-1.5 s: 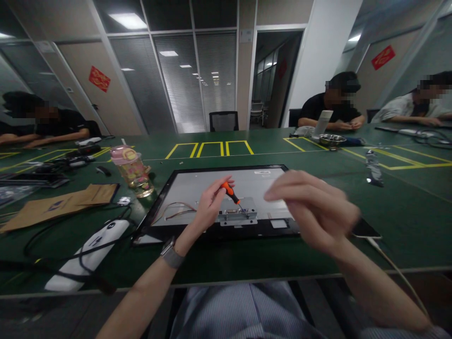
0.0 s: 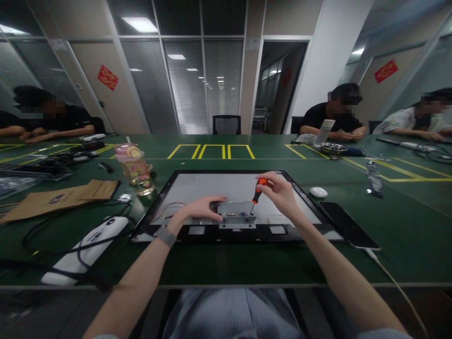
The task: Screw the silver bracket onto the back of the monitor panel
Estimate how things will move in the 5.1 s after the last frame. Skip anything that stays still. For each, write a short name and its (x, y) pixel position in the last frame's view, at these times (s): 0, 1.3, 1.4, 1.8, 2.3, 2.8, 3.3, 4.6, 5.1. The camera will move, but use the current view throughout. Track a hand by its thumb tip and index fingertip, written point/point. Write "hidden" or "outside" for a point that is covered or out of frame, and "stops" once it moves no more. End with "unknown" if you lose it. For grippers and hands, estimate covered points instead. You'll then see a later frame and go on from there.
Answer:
right hand: (260, 186)/(256, 178) (255, 186)/(246, 177) (254, 185)/(246, 176) (260, 187)/(254, 177) stops

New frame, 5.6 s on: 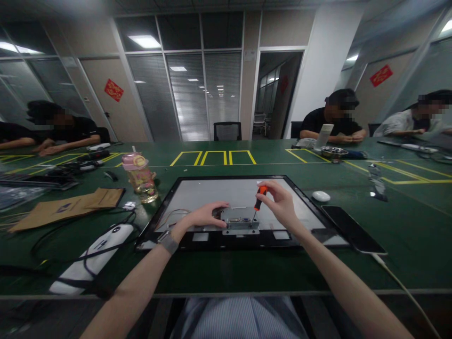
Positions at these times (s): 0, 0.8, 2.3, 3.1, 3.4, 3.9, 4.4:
right hand: (258, 195)/(257, 187) (262, 192)/(253, 185) (262, 193)/(257, 188) (261, 194)/(259, 189) (265, 190)/(257, 185) stops

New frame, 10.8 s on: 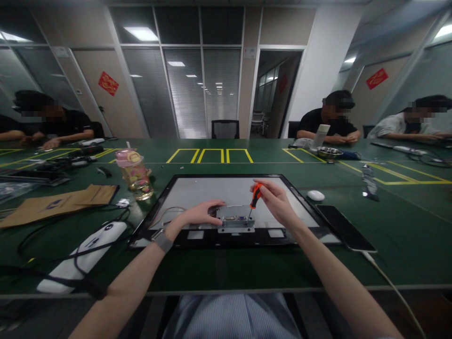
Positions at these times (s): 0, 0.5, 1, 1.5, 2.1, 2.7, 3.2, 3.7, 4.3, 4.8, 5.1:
right hand: (261, 188)/(255, 183) (260, 189)/(252, 182) (257, 191)/(253, 184) (257, 191)/(254, 186) (257, 192)/(258, 188) (260, 188)/(258, 182) (256, 190)/(255, 182) (254, 193)/(254, 182) (257, 193)/(254, 183) (258, 194)/(253, 183) (252, 196)/(251, 184)

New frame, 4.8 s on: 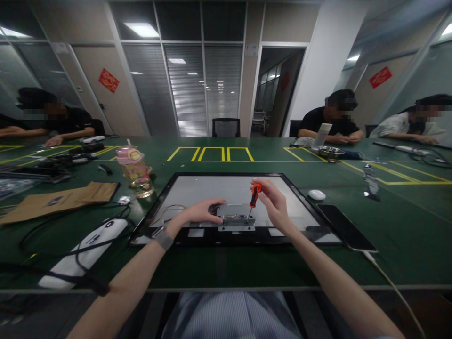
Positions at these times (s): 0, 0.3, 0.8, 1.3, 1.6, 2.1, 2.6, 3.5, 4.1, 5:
orange and black screwdriver: (254, 199) (253, 200) (254, 201) (251, 200) (252, 201) (242, 203) (242, 203) (235, 201) stops
right hand: (259, 193)/(254, 182) (253, 195)/(252, 182) (260, 191)/(255, 183) (255, 194)/(250, 182) (254, 197)/(252, 181) (248, 199)/(249, 188) (246, 200)/(246, 188) (243, 192)/(234, 181) (246, 190)/(240, 183) (244, 196)/(237, 184)

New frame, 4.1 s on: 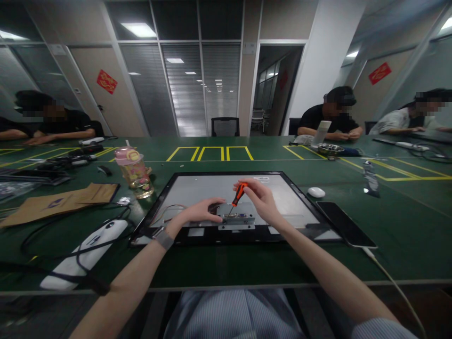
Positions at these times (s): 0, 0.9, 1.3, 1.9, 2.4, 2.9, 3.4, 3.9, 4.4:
right hand: (245, 189)/(239, 182) (243, 195)/(236, 183) (245, 194)/(241, 187) (248, 192)/(238, 185) (245, 197)/(236, 191) (243, 199)/(236, 192) (244, 197)/(238, 189) (247, 193)/(241, 181) (245, 195)/(242, 178)

